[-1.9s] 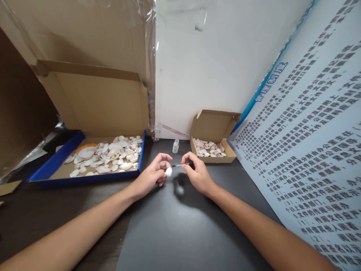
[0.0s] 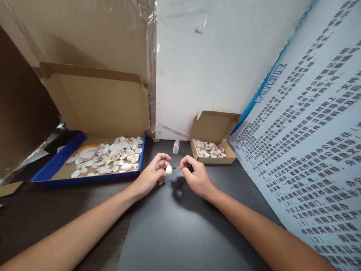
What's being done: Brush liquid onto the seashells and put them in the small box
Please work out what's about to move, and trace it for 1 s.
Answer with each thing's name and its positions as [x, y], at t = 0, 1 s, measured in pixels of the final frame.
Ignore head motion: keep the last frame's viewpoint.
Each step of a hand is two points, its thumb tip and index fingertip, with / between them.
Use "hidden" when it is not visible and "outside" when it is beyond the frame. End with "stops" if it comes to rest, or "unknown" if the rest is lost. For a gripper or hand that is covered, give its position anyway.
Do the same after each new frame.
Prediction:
small applicator brush with black cap: [181, 167] [176, 161]
white seashell: [169, 170] [171, 183]
left hand: [168, 173]/[170, 161] [174, 173]/[178, 171]
right hand: [184, 170]/[182, 171] [178, 170]/[174, 159]

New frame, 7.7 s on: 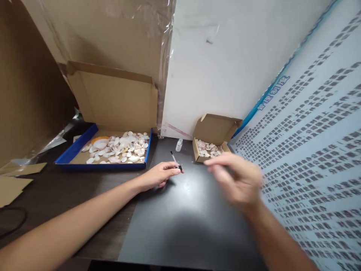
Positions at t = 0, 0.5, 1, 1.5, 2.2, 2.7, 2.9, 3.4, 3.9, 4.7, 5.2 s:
small applicator brush with black cap: [177, 162] [177, 164] [187, 170] stops
left hand: [182, 170]/[182, 173] [182, 171]/[184, 174] [172, 173]/[178, 164] [173, 175]/[178, 165] [174, 176]/[178, 167] [172, 176]/[178, 166] [172, 177]/[178, 167] [172, 177]/[178, 167] [173, 176]/[179, 167] [172, 176]/[178, 165] [171, 174]/[176, 164]

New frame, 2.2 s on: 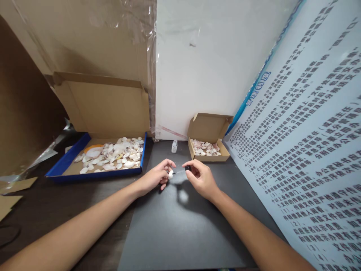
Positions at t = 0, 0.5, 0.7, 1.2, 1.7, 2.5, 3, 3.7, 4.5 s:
left hand: [170, 177]/[174, 167] [169, 178]/[174, 167] [169, 178]/[174, 167] [169, 179]/[175, 168] [170, 177]/[175, 168] [169, 177]/[174, 166] [167, 176]/[172, 165] [167, 175]/[171, 164] [167, 170]/[168, 162]

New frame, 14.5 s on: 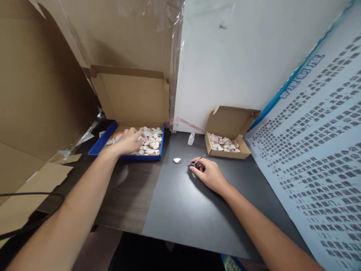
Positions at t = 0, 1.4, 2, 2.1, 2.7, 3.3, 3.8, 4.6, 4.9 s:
small applicator brush with black cap: [196, 163] [199, 159] [198, 157] [198, 155] [200, 156] [197, 162] [196, 164] [198, 161] [197, 160]
small white seashell: hidden hidden [149, 135] [164, 142] [180, 151] [187, 159] [186, 159] [188, 156] [188, 156]
left hand: [141, 142]/[144, 140] [141, 139]/[144, 141] [151, 135]/[150, 136] [166, 141]/[164, 142] [183, 154]/[179, 156] [190, 162]/[186, 163] [189, 162]/[185, 162] [191, 157]/[188, 158] [191, 157]/[188, 158]
right hand: [191, 167]/[191, 165] [195, 164]/[194, 162] [196, 164]/[193, 162] [198, 162]/[194, 161] [202, 160]/[204, 167] [199, 165]/[204, 172] [198, 166]/[202, 173] [201, 162]/[204, 171] [197, 164]/[200, 168]

